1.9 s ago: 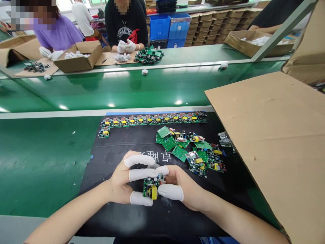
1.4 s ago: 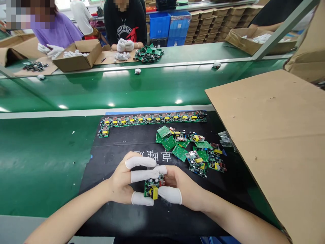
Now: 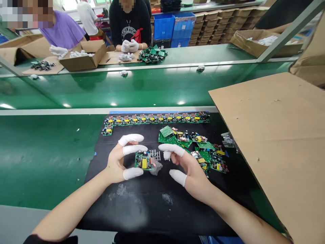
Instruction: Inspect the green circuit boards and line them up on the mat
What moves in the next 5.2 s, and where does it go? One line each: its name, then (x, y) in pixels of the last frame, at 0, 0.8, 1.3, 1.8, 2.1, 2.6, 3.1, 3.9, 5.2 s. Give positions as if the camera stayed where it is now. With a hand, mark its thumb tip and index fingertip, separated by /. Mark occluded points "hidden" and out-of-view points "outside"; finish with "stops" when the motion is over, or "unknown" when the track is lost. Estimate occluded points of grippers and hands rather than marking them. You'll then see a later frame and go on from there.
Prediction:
green circuit board with yellow transformer: (145, 161) (149, 164) (155, 166) (155, 165) (155, 166) (156, 166) (159, 171) (158, 169) (160, 168)
left hand: (143, 170)/(146, 150) (149, 176)/(149, 155) (150, 174)/(151, 159) (150, 175)/(151, 153) (151, 175)/(152, 154) (152, 170)/(153, 152) (151, 173)/(151, 164) (152, 170)/(152, 160) (153, 168)/(152, 159)
right hand: (170, 172)/(158, 149) (160, 167)/(152, 157) (156, 176)/(160, 169) (160, 174)/(159, 168) (163, 168)/(160, 170) (163, 167)/(161, 167) (164, 170)/(152, 163) (159, 170)/(151, 161) (159, 177)/(151, 162)

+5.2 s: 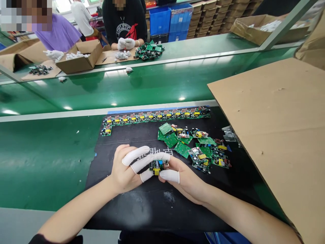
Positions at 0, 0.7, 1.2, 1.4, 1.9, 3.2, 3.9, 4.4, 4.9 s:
green circuit board with yellow transformer: (159, 167) (158, 168) (158, 180) (158, 182) (157, 177) stops
left hand: (152, 167)/(150, 158) (152, 171)/(149, 160) (150, 179)/(148, 172) (148, 180)/(149, 174) (151, 176)/(147, 169) (151, 176)/(149, 166) (154, 182)/(153, 163) (157, 184)/(153, 163) (158, 184)/(153, 163)
right hand: (159, 176)/(150, 161) (161, 174)/(157, 170) (160, 188)/(153, 183) (159, 188)/(154, 185) (158, 185)/(149, 173) (158, 187)/(150, 174) (158, 186)/(152, 175) (156, 186)/(151, 175) (157, 187)/(148, 173)

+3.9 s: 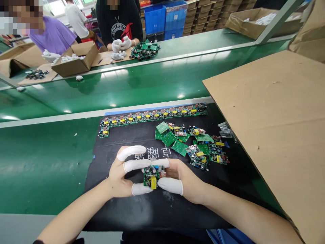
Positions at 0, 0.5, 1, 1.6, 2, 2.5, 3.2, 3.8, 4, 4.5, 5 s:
green circuit board with yellow transformer: (154, 176) (155, 176) (155, 176) (138, 172) (143, 170) (142, 165) (151, 170) (151, 168) (150, 175) (79, 129) (79, 136)
left hand: (151, 182)/(149, 163) (153, 184)/(148, 163) (154, 184)/(149, 163) (126, 177)/(142, 156) (128, 175)/(144, 160) (133, 171)/(143, 155) (143, 176)/(156, 160) (148, 175)/(159, 158) (149, 184)/(159, 166) (84, 127)/(76, 129) (120, 133)/(111, 118)
right hand: (153, 185)/(148, 175) (152, 186)/(147, 175) (153, 187)/(144, 173) (164, 162)/(148, 144) (160, 161)/(145, 145) (158, 164)/(149, 148) (161, 166)/(152, 161) (159, 165)/(154, 165) (157, 168)/(148, 167) (165, 147)/(159, 137) (166, 139)/(168, 125)

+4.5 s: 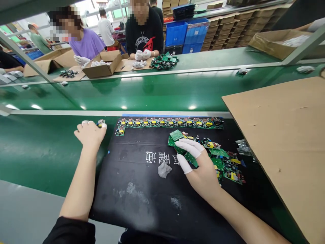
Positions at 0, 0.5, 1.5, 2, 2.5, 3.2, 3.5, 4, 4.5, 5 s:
green circuit board with yellow transformer: hidden hidden (165, 167) (165, 174) (165, 180) (164, 191) (164, 190) (165, 189) (166, 193) (165, 185)
left hand: (104, 124)/(97, 124) (136, 134)/(131, 119) (159, 165)/(164, 148) (165, 185)/(169, 158) (161, 190)/(173, 164) (160, 205)/(178, 180) (160, 205)/(177, 180) (158, 207)/(175, 177) (158, 211)/(176, 183) (161, 203)/(175, 173)
right hand: (180, 154)/(175, 144) (179, 147)/(182, 133) (167, 155)/(168, 165) (167, 161)/(174, 179) (166, 176)/(167, 177) (170, 191)/(162, 189) (169, 188)/(160, 185) (172, 188)/(163, 185) (170, 192)/(161, 189) (167, 183)/(155, 176)

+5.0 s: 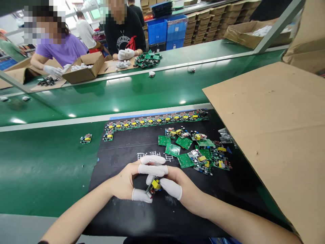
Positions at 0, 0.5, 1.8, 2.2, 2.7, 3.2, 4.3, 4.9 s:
green circuit board with yellow transformer: (154, 186) (154, 191) (150, 186) (152, 184) (152, 186) (152, 178) (153, 179) (151, 185)
left hand: (151, 205)/(163, 172) (147, 212)/(163, 178) (141, 207)/(161, 173) (152, 203)/(153, 171) (157, 206)/(150, 174) (152, 184)/(152, 169) (151, 190)/(154, 171) (149, 196)/(154, 176)
right hand: (154, 184)/(144, 179) (158, 188)/(149, 189) (153, 189)/(152, 190) (153, 183)/(142, 170) (155, 184)/(141, 175) (158, 174)/(148, 165) (159, 177)/(149, 171) (156, 177)/(152, 176)

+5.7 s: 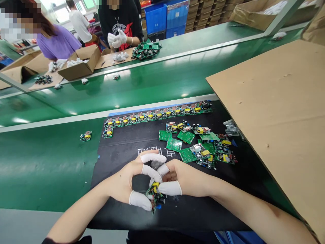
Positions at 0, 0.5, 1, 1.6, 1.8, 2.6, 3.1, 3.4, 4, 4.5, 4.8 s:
green circuit board with yellow transformer: (155, 196) (155, 195) (155, 195) (148, 189) (140, 178) (149, 185) (151, 191) (152, 191) (155, 188) (157, 182) (157, 183)
left hand: (154, 210)/(159, 183) (154, 208)/(158, 184) (154, 212)/(157, 184) (144, 201)/(153, 178) (135, 188)/(147, 169) (143, 202)/(154, 175) (146, 203)/(157, 179) (151, 207)/(158, 178) (155, 201)/(158, 175) (159, 194)/(159, 171) (156, 191)/(158, 172)
right hand: (157, 192)/(155, 191) (156, 192)/(154, 189) (155, 193)/(154, 189) (161, 172)/(156, 172) (166, 158)/(158, 150) (154, 180)/(151, 175) (154, 186)/(154, 182) (154, 185)/(152, 180) (156, 184)/(154, 180) (156, 182)/(152, 176) (159, 179)/(151, 173)

